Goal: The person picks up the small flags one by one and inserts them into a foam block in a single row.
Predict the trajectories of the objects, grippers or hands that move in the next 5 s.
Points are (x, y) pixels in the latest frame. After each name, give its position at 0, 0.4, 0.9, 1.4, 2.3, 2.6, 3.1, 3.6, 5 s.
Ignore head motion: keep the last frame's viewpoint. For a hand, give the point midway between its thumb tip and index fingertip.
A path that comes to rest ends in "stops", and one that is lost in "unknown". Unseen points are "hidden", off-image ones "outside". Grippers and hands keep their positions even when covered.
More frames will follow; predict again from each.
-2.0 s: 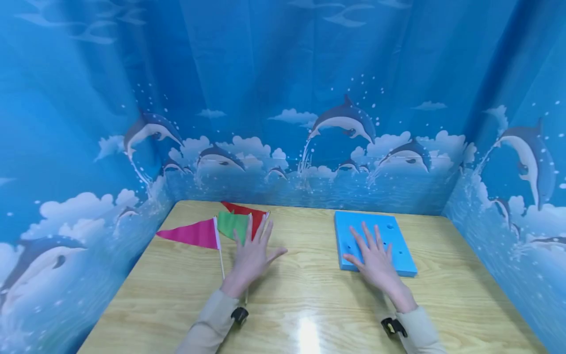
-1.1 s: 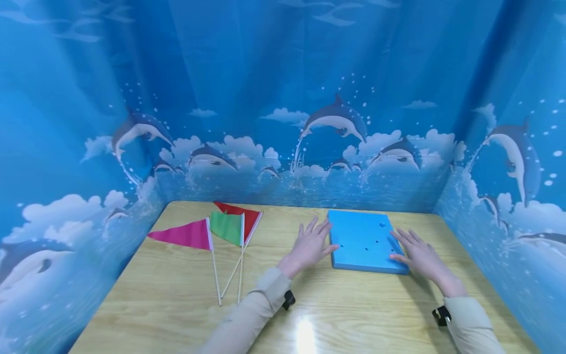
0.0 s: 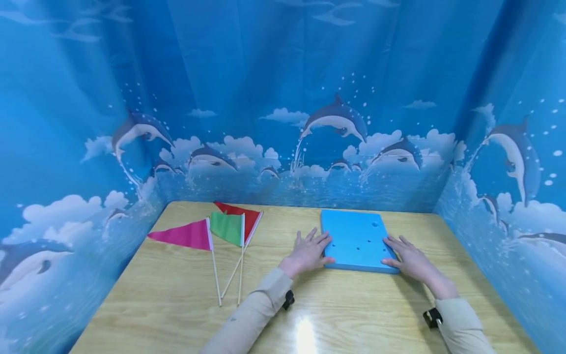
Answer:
blue foam block: (356, 240) (345, 239) (330, 241) (320, 245) (307, 258) stops
small green flag: (230, 228) (230, 228) (230, 228) (230, 228) (230, 228) (230, 228) (230, 228) (230, 228) (237, 208)
right hand: (382, 251) (370, 250) (356, 251) (347, 256) (337, 271) (337, 271) unknown

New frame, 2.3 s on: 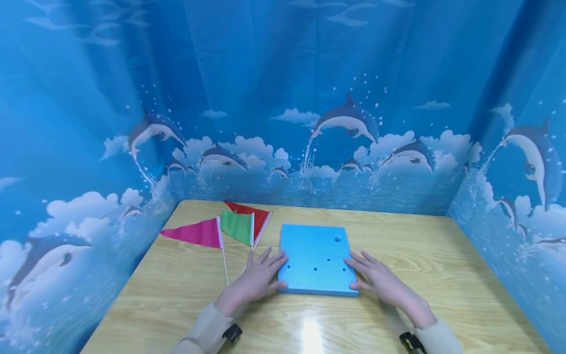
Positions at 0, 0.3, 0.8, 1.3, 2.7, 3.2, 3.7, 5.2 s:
small green flag: (239, 226) (239, 226) (239, 226) (239, 226) (247, 207) (280, 183) (315, 179) (344, 204)

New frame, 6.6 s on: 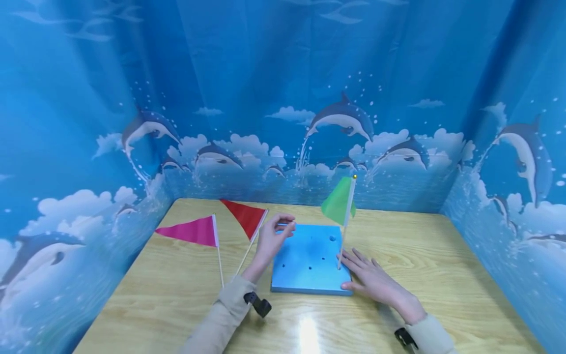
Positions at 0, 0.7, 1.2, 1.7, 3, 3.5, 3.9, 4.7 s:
small red flag: (249, 215) (249, 215) (248, 216) (244, 215) (293, 178) (297, 185) (300, 189) (307, 201)
left hand: (294, 221) (248, 236) (246, 252) (245, 251) (292, 222) (309, 226) (311, 230) (314, 239)

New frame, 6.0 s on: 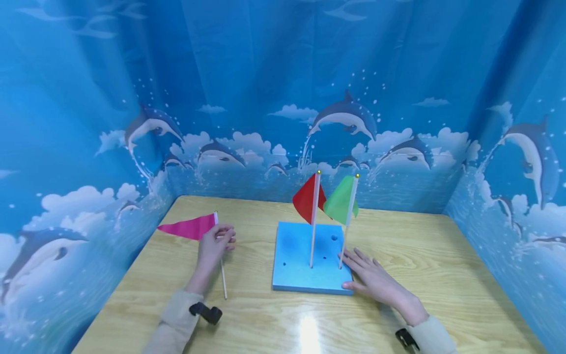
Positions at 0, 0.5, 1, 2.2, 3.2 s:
small pink flag: (197, 228) (199, 229) (211, 223) (239, 179) hidden
left hand: (232, 229) (219, 252) (216, 259) (253, 221) unknown

